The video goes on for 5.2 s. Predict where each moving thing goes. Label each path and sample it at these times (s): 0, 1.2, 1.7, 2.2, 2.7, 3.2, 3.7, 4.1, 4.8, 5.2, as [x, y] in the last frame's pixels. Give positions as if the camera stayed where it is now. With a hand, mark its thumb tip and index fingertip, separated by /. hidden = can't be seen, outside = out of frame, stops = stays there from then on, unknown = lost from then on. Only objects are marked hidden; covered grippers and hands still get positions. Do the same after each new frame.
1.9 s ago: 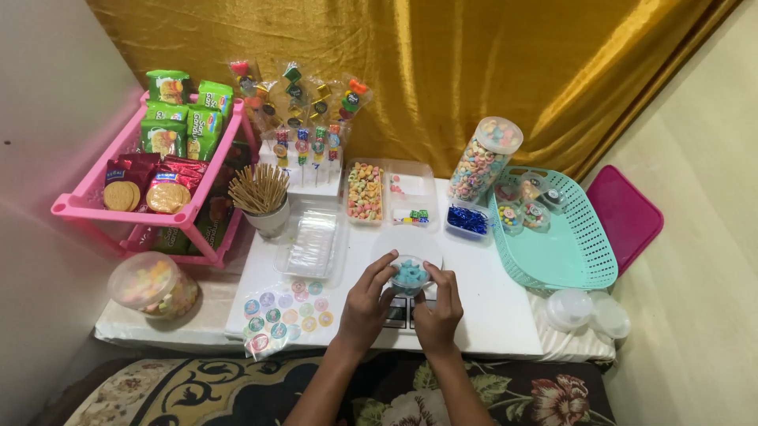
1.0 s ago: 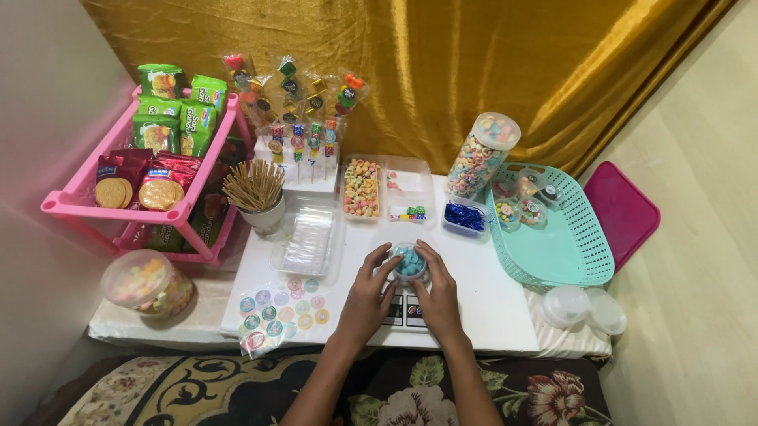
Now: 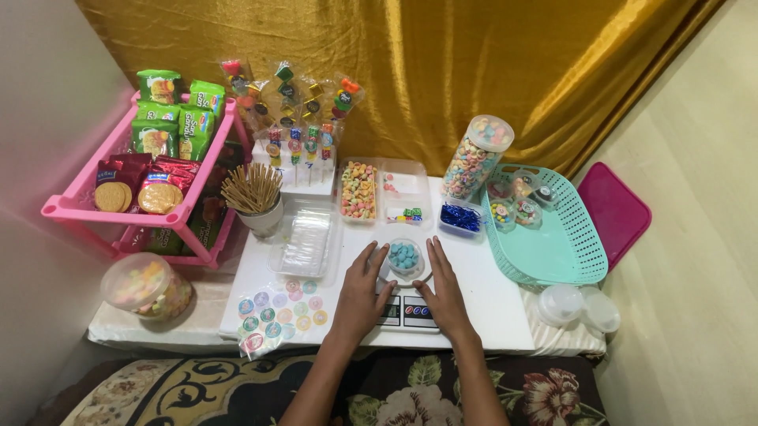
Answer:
left hand: [393, 278]/[389, 242] [381, 286]/[388, 270] [310, 308]/[312, 285] [311, 318]/[308, 291] [319, 314]/[327, 293] [305, 308]/[306, 288] [314, 315]/[326, 291] [313, 312]/[324, 290] [315, 302]/[321, 285] [321, 299]/[311, 286]

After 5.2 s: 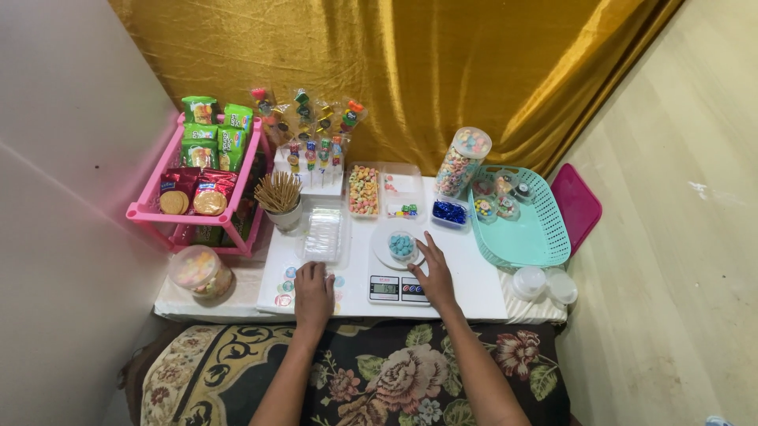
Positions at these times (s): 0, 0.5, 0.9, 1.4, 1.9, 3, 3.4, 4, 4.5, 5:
clear sheet of colorful round stickers: [308, 290] [308, 290] [308, 290] [307, 288] [309, 289] [350, 272] [360, 262] [362, 265] [361, 258] [327, 262]
round pink sticker: hidden hidden hidden hidden hidden hidden hidden [389, 261] [382, 262] [364, 260]
left hand: [333, 277]/[325, 267] [331, 276]/[322, 274] [331, 275]/[322, 274] [335, 275]/[330, 268] [342, 306]/[335, 275] [375, 287]/[375, 261] [388, 291]/[393, 263] [387, 271]/[387, 252] [381, 263]/[382, 258] [362, 261]/[364, 264]
right hand: [407, 264]/[413, 241] [407, 263]/[413, 241] [406, 263]/[413, 241] [407, 263]/[414, 241] [406, 261]/[414, 240] [379, 277]/[372, 266] [388, 276]/[385, 263] [388, 269]/[381, 260] [385, 268]/[378, 260] [366, 268]/[359, 264]

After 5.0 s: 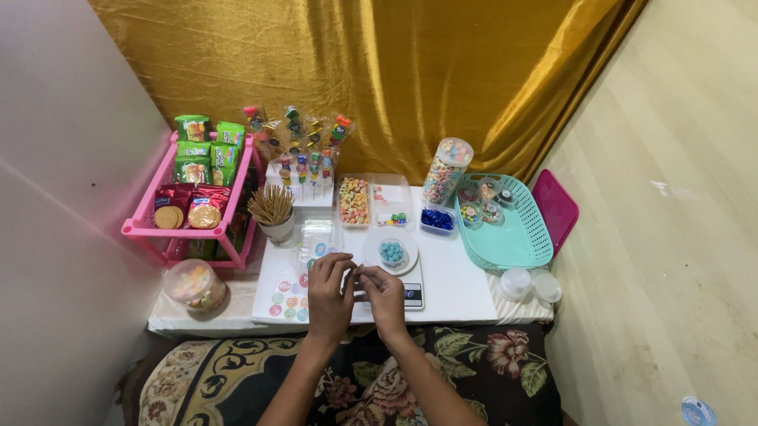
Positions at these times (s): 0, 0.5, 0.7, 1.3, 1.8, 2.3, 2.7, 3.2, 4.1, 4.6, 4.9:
clear sheet of colorful round stickers: [321, 266] [305, 274] [303, 295] stops
round pink sticker: [355, 266] [340, 269] [317, 270] [296, 279] [316, 277] [357, 267] [393, 249] stops
left hand: [354, 267]/[355, 270] [339, 275]/[341, 278] [308, 274]/[311, 274] [287, 282]/[291, 280] [311, 281]/[312, 278] [353, 269]/[355, 269] [369, 275]/[365, 258] [380, 277]/[381, 254] [387, 277]/[389, 256] stops
right hand: [357, 275]/[351, 271] [351, 280]/[342, 275] [337, 293]/[331, 286] [326, 297]/[331, 290] [332, 296]/[345, 282] [361, 268]/[360, 265] [394, 252]/[393, 249] stops

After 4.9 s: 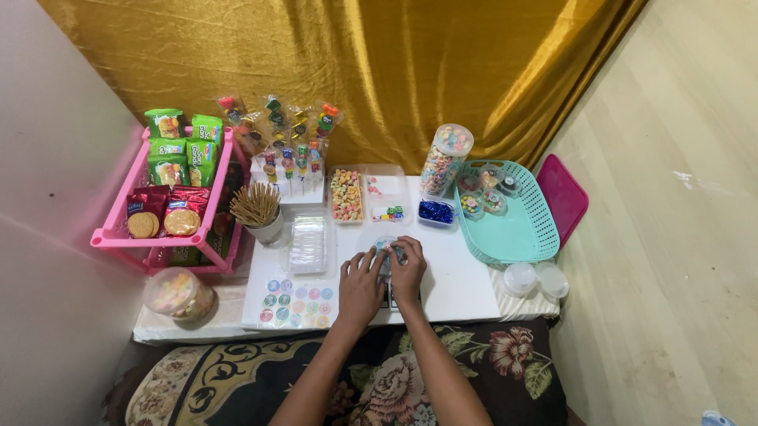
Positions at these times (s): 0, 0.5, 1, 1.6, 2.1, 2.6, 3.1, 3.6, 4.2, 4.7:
small clear cup of blue candies: [387, 250] [388, 251] [388, 251] [387, 251] [388, 252] [388, 249] [388, 248] [394, 244] [501, 220] [511, 221]
round pink sticker: [388, 248] [389, 247] [389, 247] [388, 247] [388, 247] [387, 246] [389, 244] [393, 241] [502, 214] [513, 217]
left hand: [381, 280]/[385, 250] [384, 280]/[385, 250] [386, 280]/[386, 249] [381, 283]/[388, 254] [376, 280]/[375, 249] [358, 259]/[352, 241] [351, 263]/[354, 247] [353, 263]/[355, 246] [362, 263]/[356, 247] [363, 261]/[355, 246]
right hand: [390, 248]/[391, 246] [395, 248]/[397, 244] [398, 247]/[398, 243] [398, 249]/[397, 244] [401, 246]/[396, 244] [404, 246]/[397, 244] [403, 248]/[399, 240] [388, 258]/[401, 246] [491, 222]/[509, 220] [510, 231]/[523, 223]

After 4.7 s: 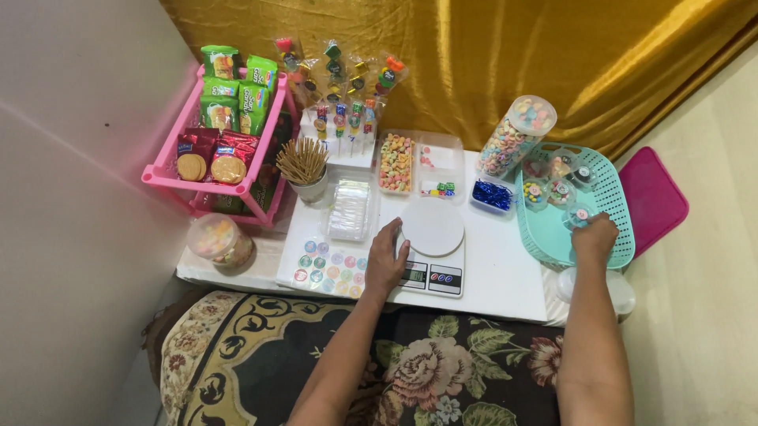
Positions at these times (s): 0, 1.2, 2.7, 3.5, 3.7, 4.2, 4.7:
small clear cup of blue candies: [578, 218] [538, 221] stops
round pink sticker: [582, 214] [538, 216] stops
empty clear cup with hinged lid: [596, 288] [596, 288] [596, 288] [599, 288] [598, 287] [603, 283] [464, 237]
right hand: [574, 229]/[591, 222] [539, 228]/[549, 221] [472, 263]/[466, 252] [571, 284]/[595, 271] [579, 280]/[603, 268] [615, 269]/[643, 262] [492, 241]/[491, 216]

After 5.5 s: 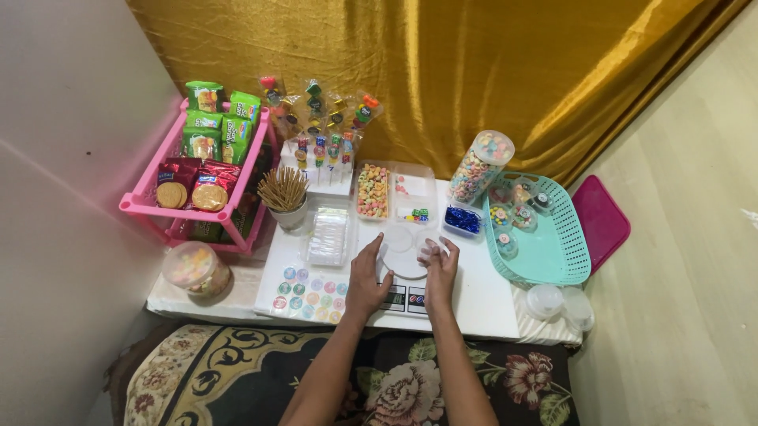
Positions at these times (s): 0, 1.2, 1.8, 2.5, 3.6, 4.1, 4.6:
right hand: [436, 247]/[442, 237] [391, 209]/[385, 215] [422, 182]/[413, 181] [422, 190]/[414, 185] [422, 184]/[411, 183] [425, 177]/[416, 180] [419, 183]/[412, 181]

